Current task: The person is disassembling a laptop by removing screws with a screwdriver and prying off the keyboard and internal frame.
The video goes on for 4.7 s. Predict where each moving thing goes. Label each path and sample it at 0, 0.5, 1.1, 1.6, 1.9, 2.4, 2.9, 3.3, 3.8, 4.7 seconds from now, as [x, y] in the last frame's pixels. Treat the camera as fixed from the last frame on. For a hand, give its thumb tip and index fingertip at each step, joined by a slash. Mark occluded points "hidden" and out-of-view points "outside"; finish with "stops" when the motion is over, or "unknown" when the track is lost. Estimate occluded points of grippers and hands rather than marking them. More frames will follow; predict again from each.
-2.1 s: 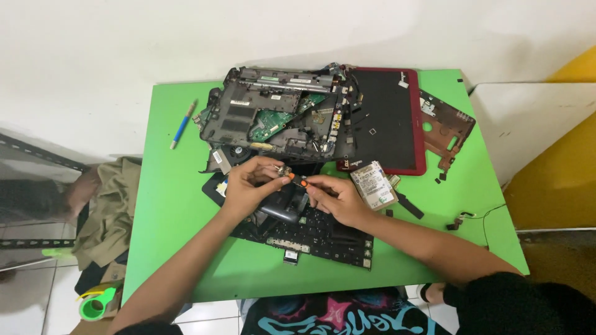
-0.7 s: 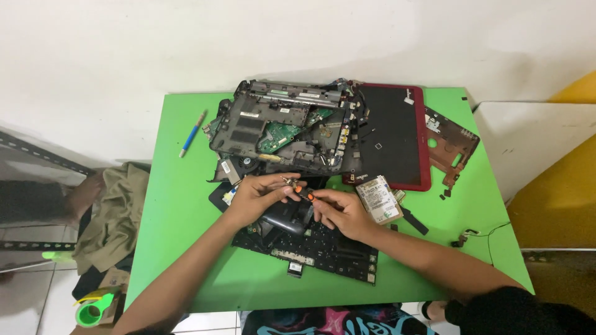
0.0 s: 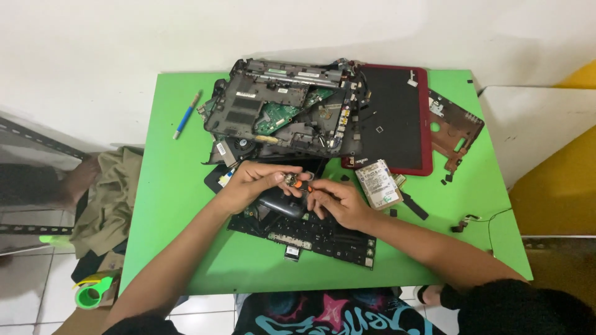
left hand: [282, 176]/[299, 168] [285, 171]/[301, 160] [288, 175]/[297, 161] [287, 168]/[296, 153] [289, 171]/[294, 162] [289, 170]/[295, 157] [288, 167]/[293, 157] [288, 169]/[295, 159] [292, 171]/[292, 149] [291, 174]/[295, 169]

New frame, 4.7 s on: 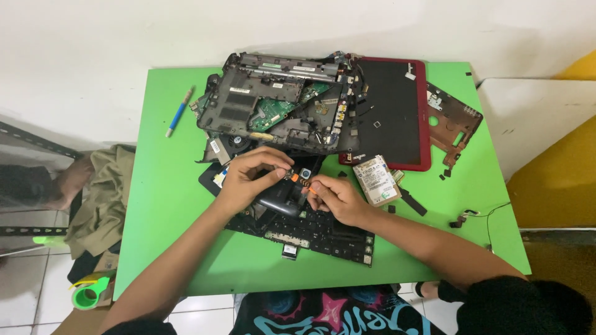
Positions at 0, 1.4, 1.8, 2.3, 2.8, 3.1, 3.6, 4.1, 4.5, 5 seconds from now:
right hand: [314, 182]/[303, 195] [313, 182]/[304, 185] stops

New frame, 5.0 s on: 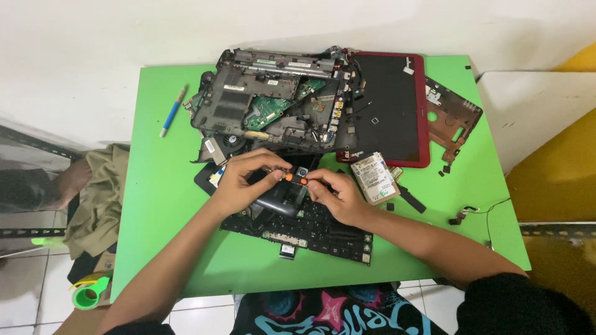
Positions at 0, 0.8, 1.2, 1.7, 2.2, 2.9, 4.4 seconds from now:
left hand: [283, 171]/[289, 166] [283, 172]/[287, 161] [281, 170]/[291, 167] [281, 172]/[292, 162] [280, 170]/[290, 163] [281, 167]/[282, 155] [280, 178]/[283, 171]
right hand: [310, 181]/[302, 180] [312, 179]/[303, 180] [312, 179]/[303, 180] [312, 179]/[303, 179] [312, 180]/[304, 179] [312, 178]/[304, 177] [313, 184]/[301, 197]

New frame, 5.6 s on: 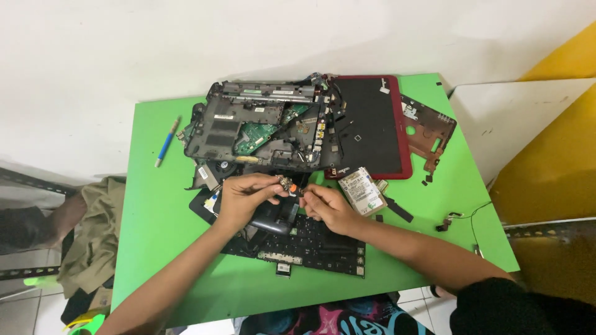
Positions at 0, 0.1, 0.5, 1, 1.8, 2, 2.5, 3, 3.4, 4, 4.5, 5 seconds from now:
right hand: [307, 193]/[301, 209] [306, 194]/[301, 210] [305, 192]/[300, 209] [305, 190]/[301, 207] [300, 192]/[297, 209] [299, 190]/[296, 208] [302, 190]/[301, 211] [303, 191]/[299, 209] [302, 192]/[299, 209] [301, 193]/[298, 212] [303, 200]/[297, 194] [308, 191]/[298, 208]

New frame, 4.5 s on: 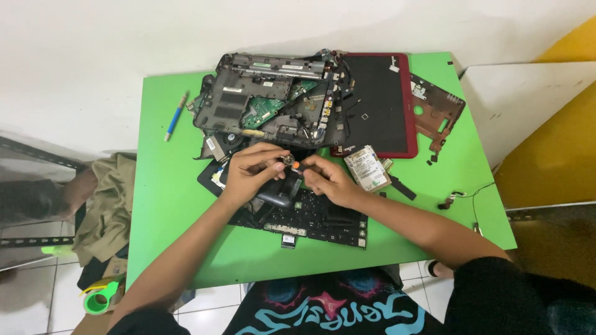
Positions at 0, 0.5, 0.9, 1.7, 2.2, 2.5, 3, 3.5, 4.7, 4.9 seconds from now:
left hand: [283, 164]/[288, 153] [288, 162]/[286, 154] [289, 164]/[288, 157] [288, 163]/[289, 158] [288, 162]/[288, 155] [289, 162]/[292, 152] [290, 167]/[273, 141] [288, 171]/[289, 154] stops
right hand: [307, 173]/[302, 168] [312, 164]/[303, 181] [314, 162]/[307, 182] [313, 162]/[304, 184] [312, 166]/[308, 188] [311, 167]/[307, 187] [308, 173]/[306, 189] stops

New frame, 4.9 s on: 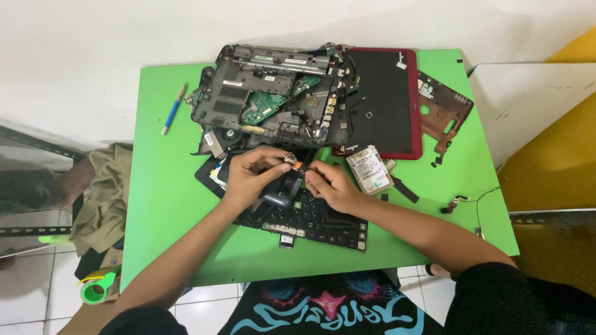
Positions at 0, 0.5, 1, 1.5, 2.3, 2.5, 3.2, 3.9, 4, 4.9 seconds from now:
orange and black screwdriver: [303, 169] [304, 169] [304, 173] [304, 178] [308, 168] stops
left hand: [290, 167]/[288, 153] [288, 168]/[288, 154] [285, 167]/[287, 157] [288, 170]/[292, 156] [291, 160]/[291, 147] [295, 154]/[295, 143] [295, 154]/[298, 150] [297, 156]/[297, 149] [295, 157]/[294, 152] [294, 160]/[294, 155]
right hand: [308, 172]/[306, 185] [309, 171]/[305, 185] [312, 169]/[304, 186] [306, 175]/[299, 185] [318, 166]/[306, 164] [323, 160]/[311, 157] [320, 166]/[308, 165] [318, 163]/[307, 161] [316, 165]/[306, 162] [315, 167]/[305, 165]

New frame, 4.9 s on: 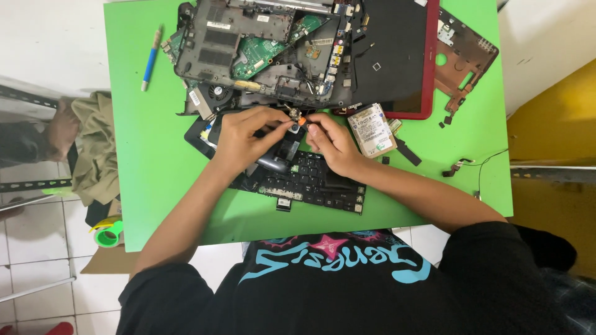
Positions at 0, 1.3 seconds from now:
orange and black screwdriver: [306, 126] [298, 138]
left hand: [288, 124]/[289, 119] [267, 97]/[268, 79]
right hand: [312, 128]/[301, 125] [301, 140]/[293, 135]

